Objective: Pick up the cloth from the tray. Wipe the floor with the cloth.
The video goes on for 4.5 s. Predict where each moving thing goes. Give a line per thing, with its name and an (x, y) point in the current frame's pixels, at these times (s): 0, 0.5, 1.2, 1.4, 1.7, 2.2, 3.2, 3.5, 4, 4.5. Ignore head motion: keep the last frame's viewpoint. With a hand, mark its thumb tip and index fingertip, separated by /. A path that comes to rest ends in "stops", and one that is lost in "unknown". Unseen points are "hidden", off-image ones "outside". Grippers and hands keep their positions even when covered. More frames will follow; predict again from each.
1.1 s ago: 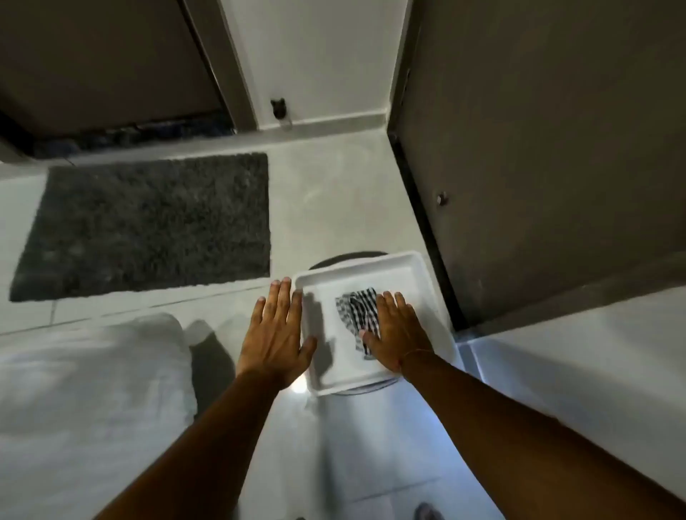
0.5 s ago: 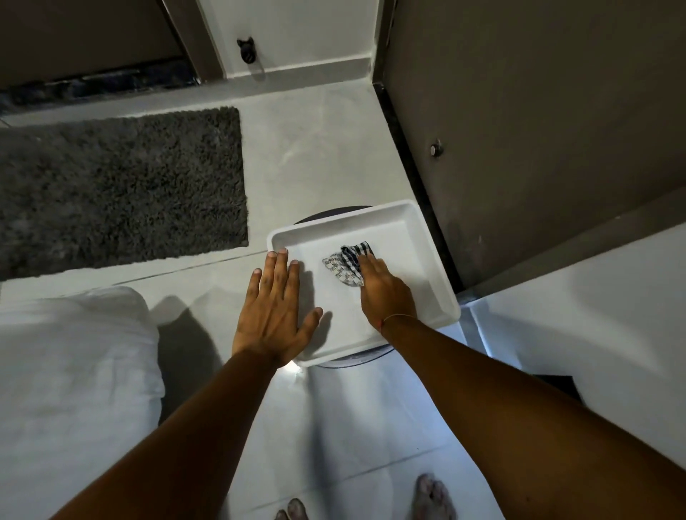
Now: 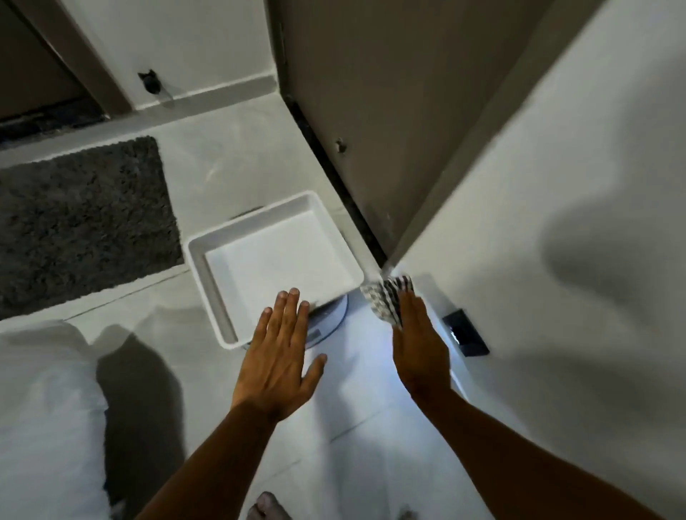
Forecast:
black and white checkered cloth: (387, 298) (429, 377) (419, 358) (411, 344) (412, 346) (394, 315) (395, 321) (381, 296) (431, 374) (413, 349)
left hand: (324, 352)/(303, 302) (377, 392)/(364, 358) (377, 382)/(363, 349) (376, 380)/(363, 345) (376, 378)/(362, 344) (373, 377)/(359, 342) (371, 373)/(355, 339) (372, 373)/(355, 339) (378, 384)/(362, 348) (380, 383)/(363, 347)
right hand: (398, 327)/(406, 294) (440, 401)/(440, 380) (421, 390)/(420, 365) (416, 372)/(415, 347) (417, 372)/(416, 349) (391, 341)/(398, 316) (406, 350)/(401, 326) (393, 325)/(390, 299) (426, 404)/(423, 377) (416, 377)/(414, 352)

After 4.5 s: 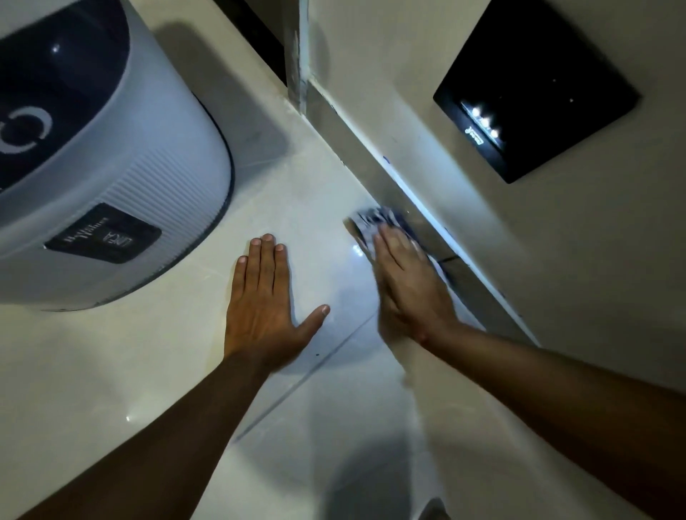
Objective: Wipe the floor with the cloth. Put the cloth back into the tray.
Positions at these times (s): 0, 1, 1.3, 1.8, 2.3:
black and white checkered cloth: (378, 227) (395, 251) (403, 245) hidden outside
left hand: (325, 302)/(279, 244) (336, 339)/(286, 275) (337, 349)/(281, 258) unknown
right hand: (391, 277)/(380, 232) (425, 306)/(401, 269) (452, 300)/(410, 249) unknown

